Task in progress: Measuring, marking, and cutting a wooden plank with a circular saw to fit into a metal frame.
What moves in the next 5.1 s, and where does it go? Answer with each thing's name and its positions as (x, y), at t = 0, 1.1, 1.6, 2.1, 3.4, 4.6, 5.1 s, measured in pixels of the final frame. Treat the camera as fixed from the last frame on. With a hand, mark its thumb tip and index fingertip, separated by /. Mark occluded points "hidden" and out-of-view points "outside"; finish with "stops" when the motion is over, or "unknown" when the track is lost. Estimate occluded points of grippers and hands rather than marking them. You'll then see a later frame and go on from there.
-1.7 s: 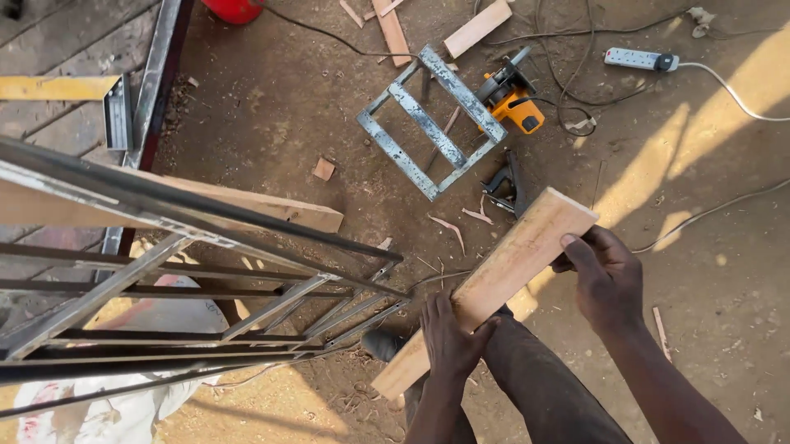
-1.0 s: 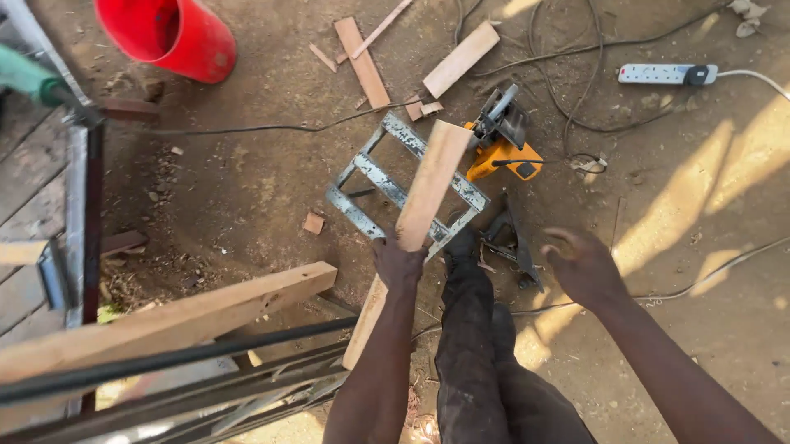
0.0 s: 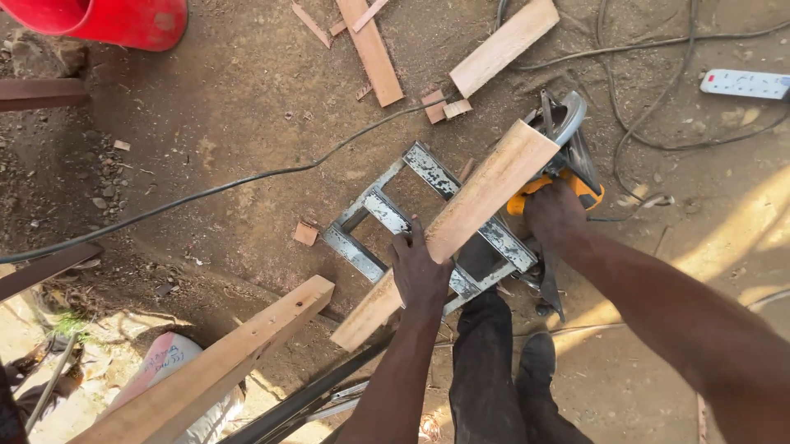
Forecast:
light wooden plank: (446, 236) (399, 218) stops
orange and grey circular saw: (555, 158) outside (720, 351) (630, 268) (589, 245) (582, 243) (580, 240)
left hand: (445, 259)/(412, 219) outside/(730, 366) (708, 331)/(663, 345) (603, 246)/(594, 270) (545, 219)/(545, 240) stops
right hand: (537, 212)/(538, 207) outside outside/(708, 397) (612, 360)/(620, 329) (578, 324)/(581, 297) (573, 321)/(575, 297) (572, 321)/(572, 294)

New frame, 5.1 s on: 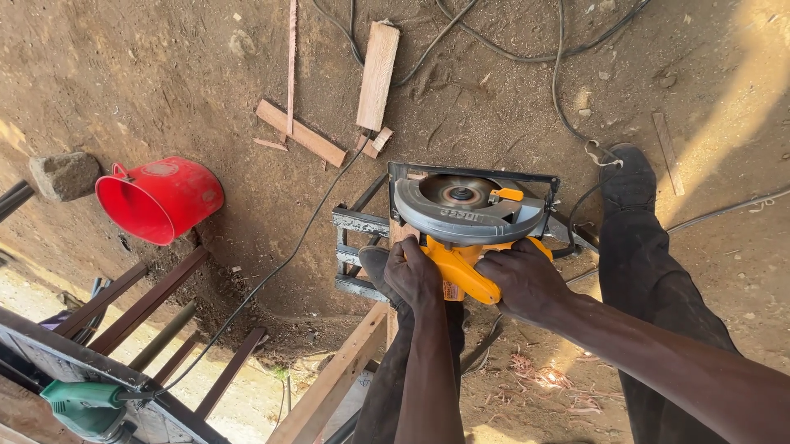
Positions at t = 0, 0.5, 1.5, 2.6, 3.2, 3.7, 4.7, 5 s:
orange and grey circular saw: (469, 228) (470, 227) (466, 228) (462, 229) (459, 229) (455, 228) (447, 227) (444, 227)
left hand: (408, 241)/(423, 253) (409, 241)/(423, 254) (407, 242)/(420, 252) (403, 241)/(417, 254) (399, 242)/(413, 255) (393, 239)/(409, 250) (389, 236)/(403, 248) (386, 237)/(400, 250)
right hand: (496, 293)/(478, 275) (497, 292)/(477, 274) (490, 290)/(474, 275) (481, 288)/(470, 277) (482, 289)/(468, 276) (481, 291)/(463, 274) (470, 289)/(455, 272) (469, 288)/(451, 271)

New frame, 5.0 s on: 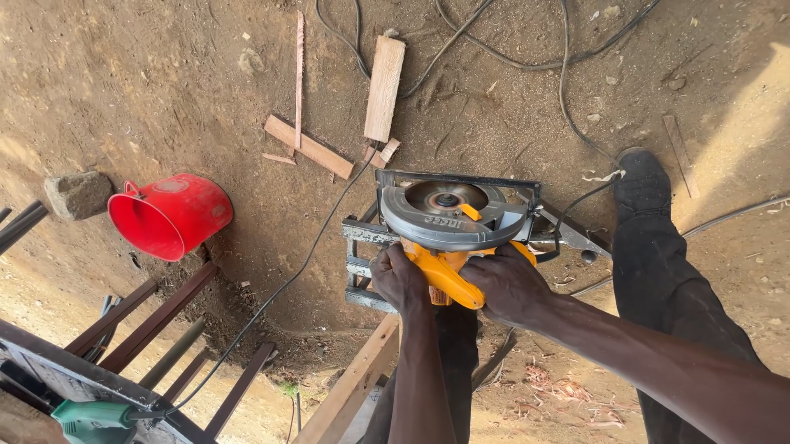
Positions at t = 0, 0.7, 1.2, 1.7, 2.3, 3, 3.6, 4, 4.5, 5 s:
light wooden plank: (409, 252) (409, 252) (409, 252) (409, 252) (409, 252) (409, 252) (409, 252) (409, 252) (408, 270) (410, 268)
orange and grey circular saw: (453, 236) (448, 236) (444, 235) (439, 233) (522, 238) (545, 206) (475, 170) (474, 158) (478, 158) (475, 167)
left hand: (395, 248)/(409, 261) (392, 248)/(405, 260) (390, 247)/(402, 259) (383, 248)/(396, 258) (440, 257)/(454, 263) (432, 257)/(415, 259) (441, 257)/(417, 244) (441, 265)/(419, 247) (430, 251)/(394, 241) (430, 242)/(400, 233)
right hand: (480, 298)/(462, 280) (477, 297)/(456, 280) (475, 297)/(453, 281) (467, 297)/(442, 277) (541, 328)/(523, 305) (511, 254)/(525, 231) (483, 202)/(490, 194) (503, 195)/(508, 192) (494, 213)/(498, 206) (494, 228)/(491, 218)

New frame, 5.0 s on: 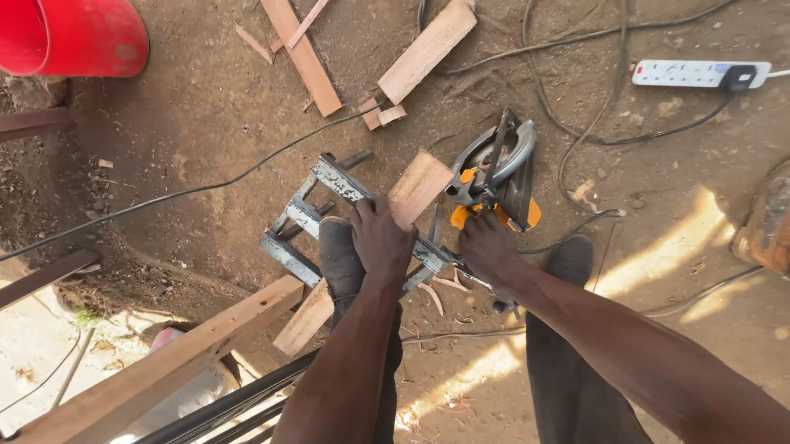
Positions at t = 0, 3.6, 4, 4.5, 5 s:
orange and grey circular saw: (496, 179) (491, 300) stops

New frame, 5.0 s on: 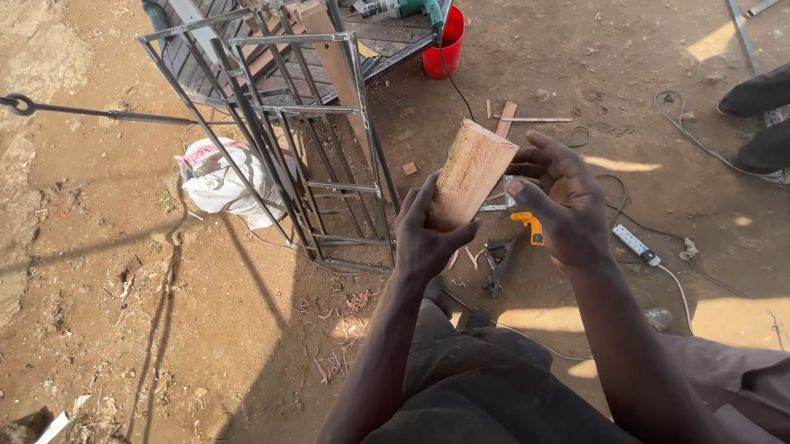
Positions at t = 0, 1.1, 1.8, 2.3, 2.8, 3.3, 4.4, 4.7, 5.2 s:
light wooden plank: (459, 197) (311, 231) (231, 194) (255, 194) (261, 174) (274, 152) (281, 154) (277, 155) (275, 163)
left hand: (476, 227)/(440, 173) (320, 241)/(310, 244) (237, 194)/(232, 195) (258, 195)/(255, 197) (264, 177)/(262, 181) (276, 156)/(277, 160) (283, 157)/(281, 156) (278, 155)/(276, 160) (275, 159)/(272, 161)
right hand: (507, 188)/(521, 143) (343, 188)/(344, 180) (379, 135)/(381, 130) (385, 143)/(399, 136) (407, 148)/(409, 155) (388, 142)/(399, 142) (391, 144)/(388, 154) (395, 145)/(393, 156) (409, 151)/(412, 163)

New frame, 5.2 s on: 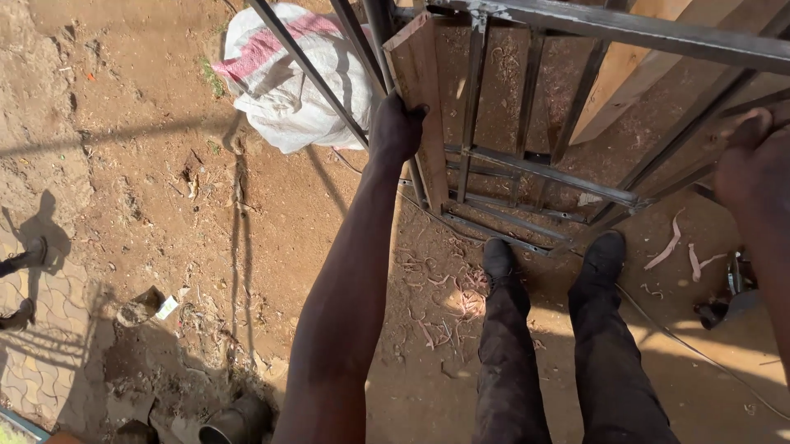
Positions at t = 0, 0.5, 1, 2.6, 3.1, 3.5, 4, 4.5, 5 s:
light wooden plank: (423, 111) (435, 120) (441, 101) (445, 103) (446, 106) (442, 106) (411, 112) (420, 117) (545, 283)
left hand: (427, 105)/(416, 104) (437, 106)/(421, 107) (439, 103)/(428, 110) (447, 96)/(436, 112) (450, 92)/(439, 107) (444, 92)/(428, 110) (419, 96)/(402, 109) (425, 112)/(404, 118) (555, 314)/(554, 266)
right hand: (764, 108)/(742, 133) (762, 124)/(747, 127) (756, 105)/(779, 113) (761, 112)/(739, 123) (728, 140)/(739, 137) (755, 112)/(756, 121) (716, 103)/(781, 83) (728, 84)/(781, 58) (769, 286)/(742, 260)

